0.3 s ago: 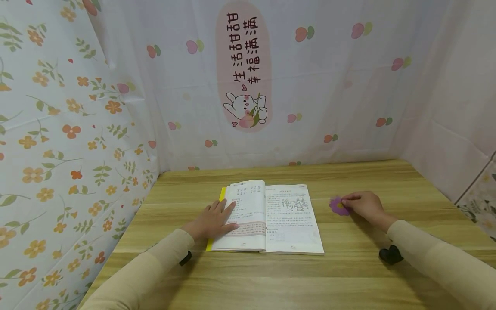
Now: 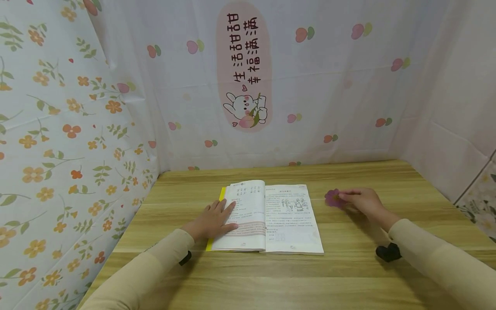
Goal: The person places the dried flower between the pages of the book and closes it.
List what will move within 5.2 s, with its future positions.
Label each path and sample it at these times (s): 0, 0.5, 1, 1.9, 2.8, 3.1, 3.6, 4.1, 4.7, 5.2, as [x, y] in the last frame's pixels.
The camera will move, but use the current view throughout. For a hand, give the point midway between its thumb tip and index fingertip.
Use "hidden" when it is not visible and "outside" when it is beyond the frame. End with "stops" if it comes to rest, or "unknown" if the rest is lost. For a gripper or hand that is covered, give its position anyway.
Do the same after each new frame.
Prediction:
purple dried flower: [336, 198] [325, 194] [303, 196] [277, 208] [275, 213] stops
right hand: [342, 195] [329, 192] [308, 192] [281, 204] [279, 206] [284, 204] [300, 204] [310, 220] [314, 228] [314, 228]

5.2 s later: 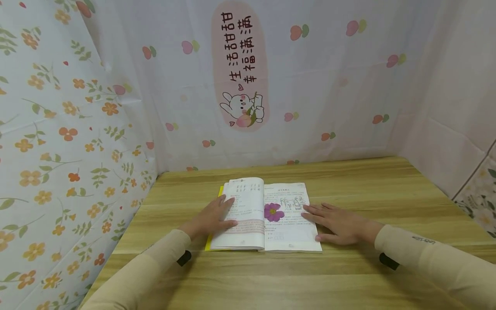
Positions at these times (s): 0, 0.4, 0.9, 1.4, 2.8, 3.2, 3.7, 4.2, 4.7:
book with yellow cover: [263, 215] [264, 215] [264, 213] [266, 211] [288, 210] [287, 211] stops
left hand: [238, 211] [237, 207] [234, 195] [244, 187] [284, 200] [276, 219] [274, 223] unknown
right hand: [312, 226] [312, 227] [311, 227] [312, 227] [313, 227] [313, 227] [315, 224] [318, 204] [306, 232]

